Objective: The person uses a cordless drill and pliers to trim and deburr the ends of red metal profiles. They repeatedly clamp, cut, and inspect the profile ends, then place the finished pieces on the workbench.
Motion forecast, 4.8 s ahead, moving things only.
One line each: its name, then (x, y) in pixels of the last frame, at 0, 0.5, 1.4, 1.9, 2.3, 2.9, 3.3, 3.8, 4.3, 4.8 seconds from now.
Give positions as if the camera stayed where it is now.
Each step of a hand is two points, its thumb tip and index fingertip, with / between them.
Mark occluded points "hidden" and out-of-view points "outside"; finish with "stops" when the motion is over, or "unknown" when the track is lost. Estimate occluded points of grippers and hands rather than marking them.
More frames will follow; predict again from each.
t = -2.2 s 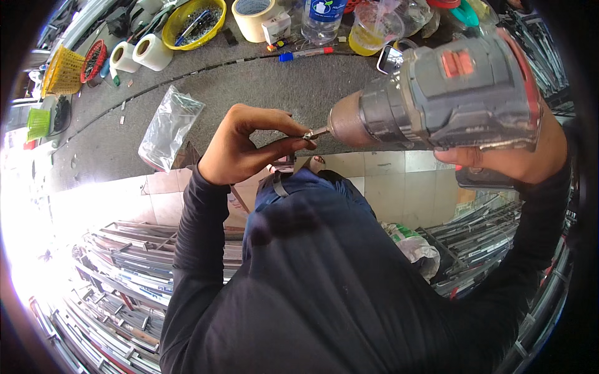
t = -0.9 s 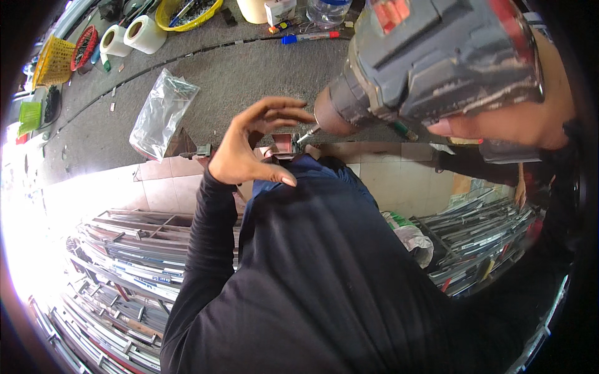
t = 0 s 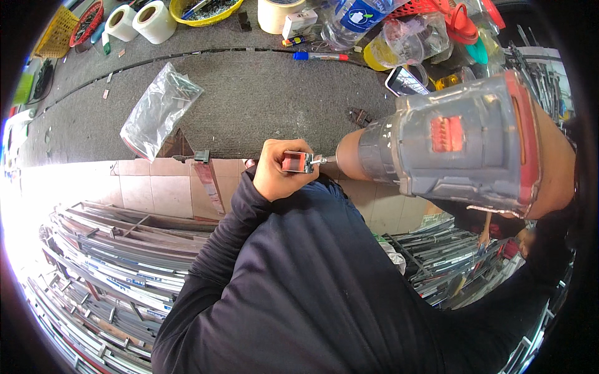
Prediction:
gray and red cordless drill: (449, 148) (441, 155) (439, 172) (437, 184) (434, 185) (433, 186) (436, 192) (426, 178) (394, 90) (332, 67)
red metal profile: (296, 162) (295, 163) (295, 163) (297, 164) (297, 164) (300, 164) (301, 164) (298, 162) (292, 171) (281, 195)
left hand: (315, 171)/(311, 163) (313, 169)/(307, 163) (314, 169)/(306, 162) (319, 170)/(308, 164) (317, 169)/(308, 163) (320, 171)/(310, 164) (319, 172)/(312, 163) (317, 170)/(310, 162) (308, 178)/(301, 167) (303, 191)/(299, 189)
right hand: (436, 200)/(426, 133) (434, 198)/(422, 141) (435, 202)/(425, 166) (441, 198)/(432, 174) (443, 204)/(435, 181) (443, 206)/(433, 173) (446, 214)/(446, 178) (440, 211)/(439, 178) (372, 130)/(368, 93) (308, 95)/(316, 59)

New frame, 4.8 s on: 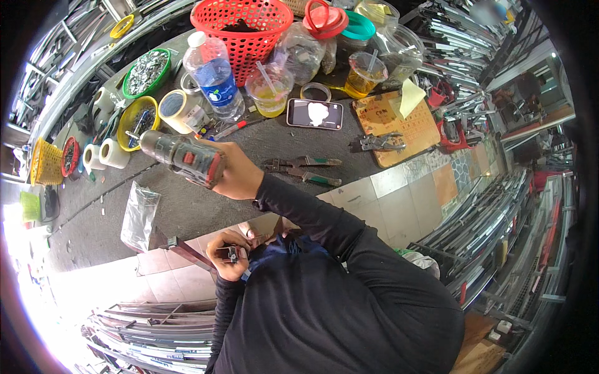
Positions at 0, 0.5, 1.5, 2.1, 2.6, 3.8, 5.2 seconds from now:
red metal profile: (228, 253) (245, 239) (239, 233) (257, 227) (259, 222) (262, 220) (276, 214)
green-handled cutting pliers: (301, 169) (301, 169) (290, 225) (288, 218) (290, 211) (295, 206) (310, 203)
left hand: (243, 245)/(241, 245) (258, 231)/(253, 232) (255, 228)/(247, 223) (272, 227)/(261, 218) (276, 222)/(261, 213) (279, 220)/(263, 211) (287, 214)/(276, 211)
right hand: (199, 179)/(190, 153) (302, 177)/(309, 142) (293, 230)/(283, 208) (301, 213)/(294, 198) (309, 210)/(298, 189) (316, 210)/(301, 181) (345, 198)/(327, 180)

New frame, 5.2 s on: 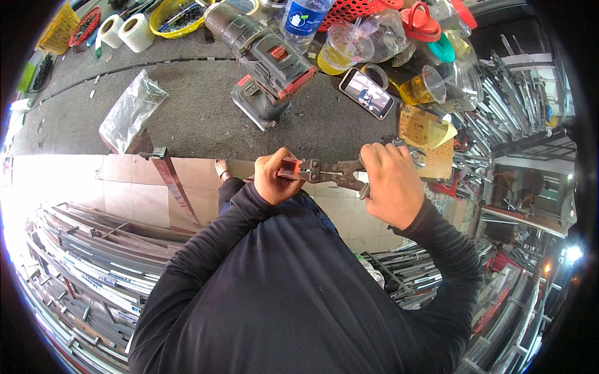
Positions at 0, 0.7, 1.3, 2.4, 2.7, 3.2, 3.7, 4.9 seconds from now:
red metal profile: (290, 168) (288, 173) (290, 174) (282, 170) (273, 167) (261, 159) (268, 174) (301, 184)
green-handled cutting pliers: (341, 174) (339, 177) (340, 176) (329, 165) (319, 172) (313, 172) (322, 179) (350, 193)
left hand: (302, 173)/(293, 165) (299, 178)/(291, 168) (300, 179)/(292, 169) (292, 177)/(281, 166) (287, 171)/(276, 162) (278, 165)/(267, 160) (284, 181)/(277, 175) (316, 196)/(306, 183)
right hand: (373, 185)/(368, 159) (377, 185)/(371, 160) (378, 174)/(374, 158) (368, 158)/(360, 141) (347, 187)/(340, 152) (333, 185)/(339, 153) (341, 193)/(343, 163) (383, 199)/(385, 180)

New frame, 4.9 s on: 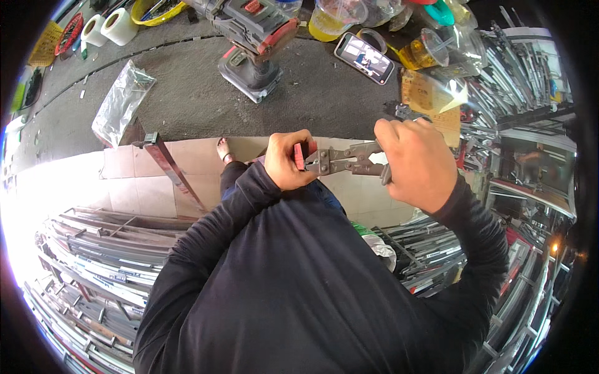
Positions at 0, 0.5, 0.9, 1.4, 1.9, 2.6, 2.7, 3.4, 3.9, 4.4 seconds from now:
red metal profile: (300, 155) (304, 158) (302, 157) (280, 185) (273, 188) (276, 182) (278, 182) (288, 184) (288, 189) (293, 196)
green-handled cutting pliers: (354, 161) (353, 164) (344, 176) (337, 209) (321, 244) (366, 212) (367, 209) (367, 199) (363, 195) (363, 202)
left hand: (317, 167)/(306, 154) (316, 170)/(305, 156) (320, 167)/(307, 157) (301, 207)/(288, 172) (248, 169)/(267, 168) (257, 169)/(264, 171) (263, 170)/(266, 172) (277, 174)/(279, 177) (277, 181)/(279, 183) (276, 184)/(278, 186)
right hand: (390, 166)/(390, 145) (397, 158)/(395, 142) (363, 198)/(354, 154) (355, 217)/(350, 188) (330, 248)/(336, 225) (355, 217)/(355, 204) (354, 212)/(354, 202) (355, 202)/(353, 191) (352, 200)/(354, 192) (352, 206)/(358, 201)

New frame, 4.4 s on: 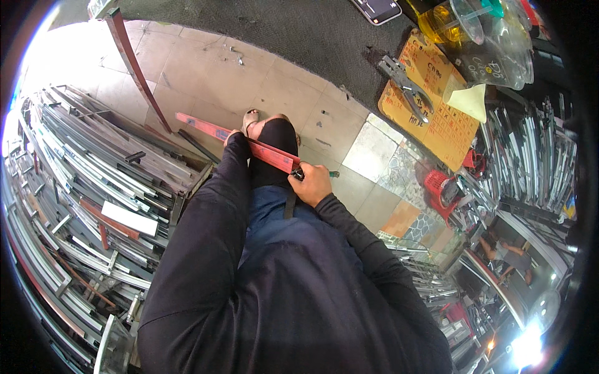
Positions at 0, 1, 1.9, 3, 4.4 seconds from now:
red metal profile: (248, 146) (213, 142) (219, 100) (193, 49) (175, 52)
green-handled cutting pliers: (299, 174) (371, 106) (331, 19) outside (360, 54)
left hand: (236, 124)/(239, 129) (201, 120)/(205, 123) (211, 77)/(219, 81) (187, 63)/(190, 25) (199, 54)/(186, 33)
right hand: (288, 175)/(300, 174) (346, 105)/(361, 109) (331, 22)/(335, 12) (155, 54)/(149, 32) (370, 73)/(388, 71)

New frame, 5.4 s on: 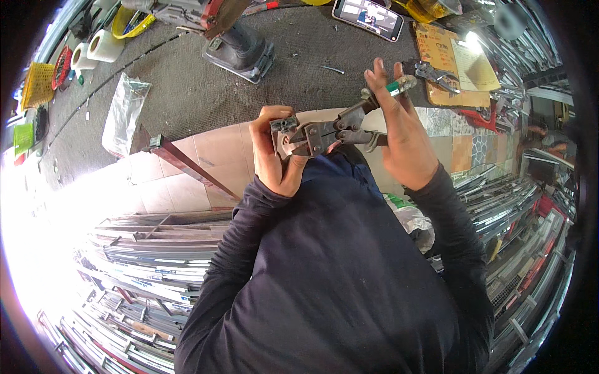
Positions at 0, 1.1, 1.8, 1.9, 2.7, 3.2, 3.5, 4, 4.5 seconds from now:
red metal profile: (285, 138) (304, 132) (292, 126) (290, 124) (310, 144) (327, 155) (314, 159) (316, 162) (366, 168)
green-handled cutting pliers: (344, 129) (387, 104) (382, 103) (386, 110) (385, 153) (382, 128) (393, 173) (424, 202) (448, 192)
left hand: (311, 147)/(280, 113) (327, 142)/(295, 103) (316, 135)/(284, 101) (311, 133)/(282, 99) (322, 147)/(316, 126) (340, 172)/(335, 141) (333, 168)/(317, 142) (374, 185)/(368, 169) (411, 188)/(414, 170)
right hand: (390, 128)/(368, 72) (446, 102)/(438, 66) (425, 101)/(427, 83) (406, 122)/(417, 107) (378, 160)/(386, 141) (368, 160)/(378, 144) (389, 189)/(392, 176) (453, 220)/(431, 189) (468, 207)/(446, 184)

